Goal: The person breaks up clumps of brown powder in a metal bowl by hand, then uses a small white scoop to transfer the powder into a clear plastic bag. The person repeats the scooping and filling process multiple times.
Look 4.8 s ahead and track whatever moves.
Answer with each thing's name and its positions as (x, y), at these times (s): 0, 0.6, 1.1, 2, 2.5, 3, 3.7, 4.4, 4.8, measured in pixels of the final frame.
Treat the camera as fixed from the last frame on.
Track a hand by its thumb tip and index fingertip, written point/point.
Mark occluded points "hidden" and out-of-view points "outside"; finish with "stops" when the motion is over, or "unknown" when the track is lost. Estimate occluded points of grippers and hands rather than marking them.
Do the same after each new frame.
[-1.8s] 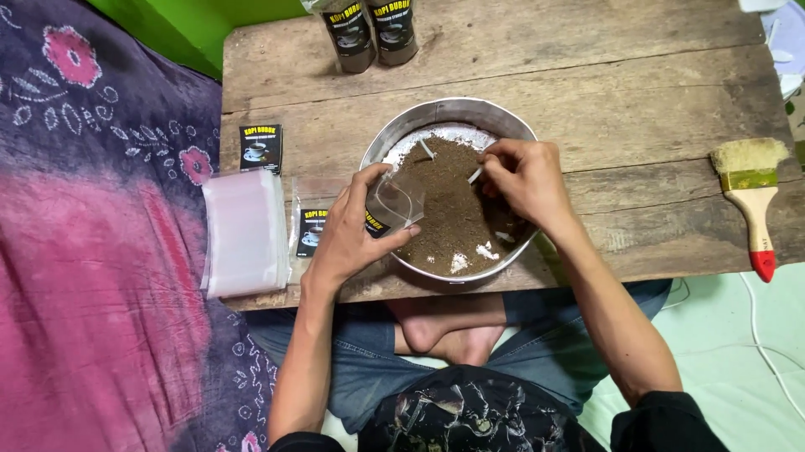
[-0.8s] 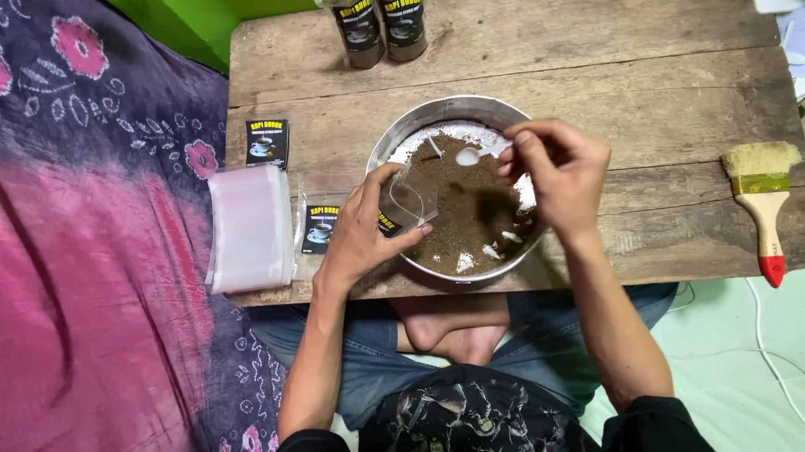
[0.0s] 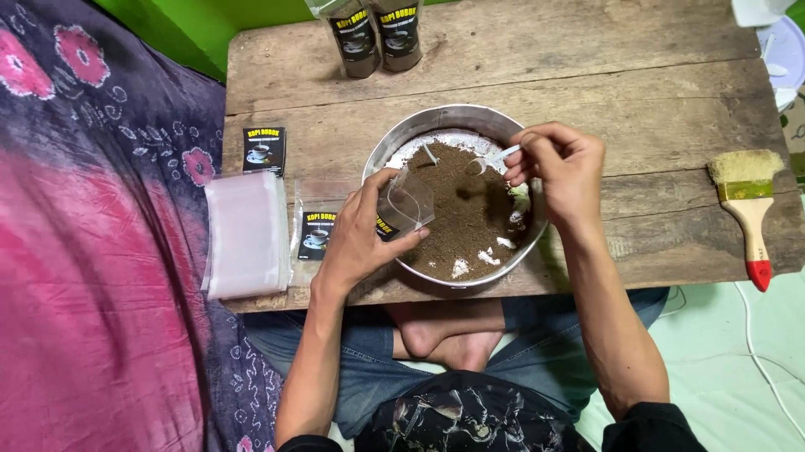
small white plastic scoop: (491, 161) (490, 168) (491, 173) (471, 183) (494, 160) (489, 155) (493, 164) (478, 188) (492, 173)
right hand: (527, 138)/(517, 138) (522, 145)/(513, 145) (523, 149)/(512, 150) (490, 164)/(482, 164) (535, 136)/(524, 135) (530, 130)/(516, 131) (530, 140)/(519, 139) (494, 176)/(487, 176) (522, 147)/(512, 149)

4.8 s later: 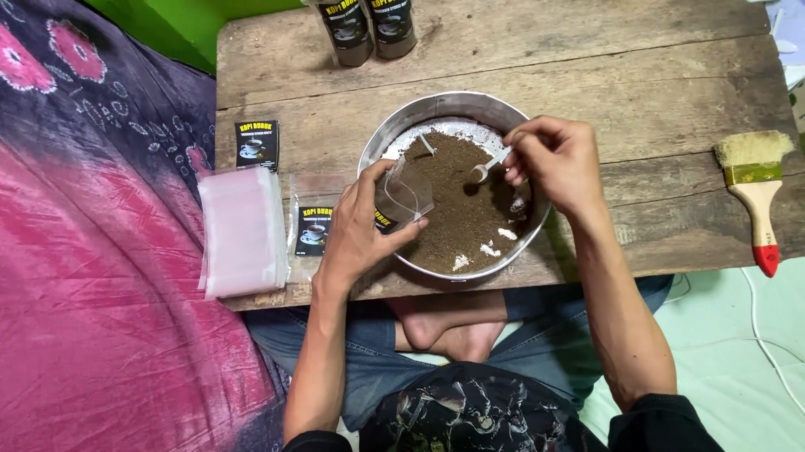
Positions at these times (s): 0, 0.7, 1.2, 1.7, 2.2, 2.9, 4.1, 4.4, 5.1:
small white plastic scoop: (491, 164) (485, 164) (491, 157) (464, 150) (482, 167) (468, 154) (438, 175) (492, 156) (494, 152)
left hand: (422, 227)/(393, 164) (425, 227)/(395, 165) (425, 228)/(393, 165) (425, 228)/(394, 164) (418, 237)/(396, 175) (426, 237)/(404, 177) (429, 232)/(407, 168) (422, 236)/(400, 172) (421, 239)/(401, 178)
right hand: (521, 137)/(511, 139) (516, 140)/(506, 141) (522, 133)/(511, 134) (508, 135)/(493, 134) (507, 148)/(497, 150) (519, 139)/(501, 137) (469, 164)/(457, 162) (527, 131)/(514, 130) (535, 125)/(521, 124)

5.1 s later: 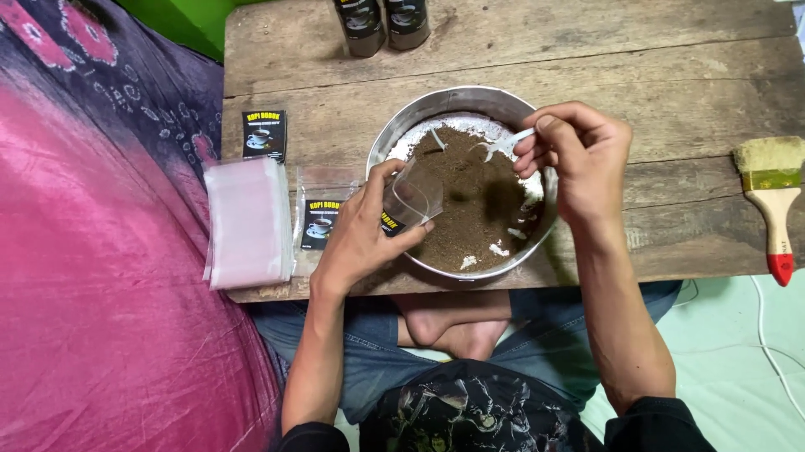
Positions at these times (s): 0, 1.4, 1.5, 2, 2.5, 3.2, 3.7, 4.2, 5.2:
small white plastic scoop: (501, 144) (436, 179) (443, 169) (473, 164) (499, 142) (470, 182) (501, 146) (488, 149) (439, 178)
right hand: (544, 117)/(530, 116) (459, 172)/(449, 169) (480, 153)/(465, 150) (486, 147)/(476, 151) (540, 114)/(526, 113) (480, 166)/(470, 169) (540, 119)/(526, 119) (525, 124)/(510, 125) (466, 165)/(454, 164)

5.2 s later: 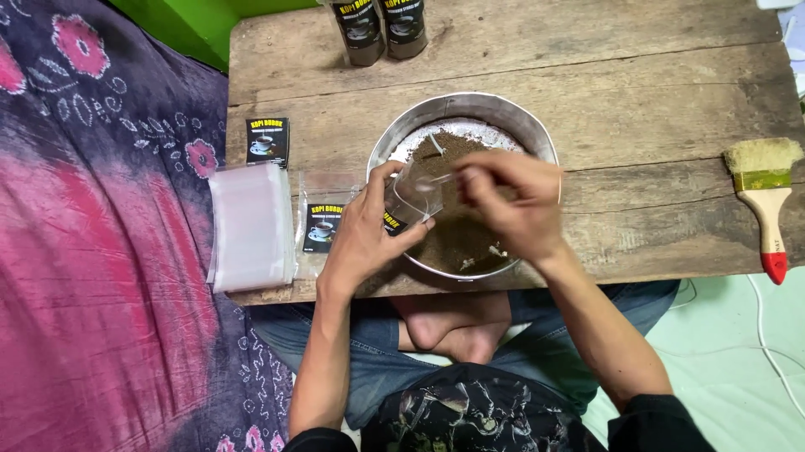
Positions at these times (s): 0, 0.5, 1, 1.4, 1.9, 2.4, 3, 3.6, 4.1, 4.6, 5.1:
clear plastic pouch with black coffee label: (407, 201) (403, 201) (407, 200) (379, 201) (299, 187) (281, 158) (302, 137) (306, 140) (370, 212) (382, 168) (409, 178)
small white plastic scoop: (438, 182) (477, 178) (497, 145) (499, 150) (503, 159) (503, 158) (496, 154) (498, 155) (494, 149) (473, 163) (484, 147)
left hand: (428, 230)/(402, 168) (424, 226)/(398, 167) (426, 228)/(402, 170) (418, 221)/(392, 159) (312, 165)/(267, 121) (324, 146)/(257, 118) (350, 139)/(265, 108) (362, 145)/(285, 103) (405, 254)/(363, 178) (416, 210)/(372, 127) (415, 217)/(396, 146)
right hand: (464, 169)/(452, 168) (493, 161)/(485, 164) (545, 119)/(529, 120) (530, 129)/(520, 129) (532, 136)/(532, 126) (504, 157)/(502, 147) (493, 152)/(493, 141) (492, 161)/(494, 148) (502, 154)/(494, 150) (486, 152)/(475, 153) (514, 121)/(505, 121)

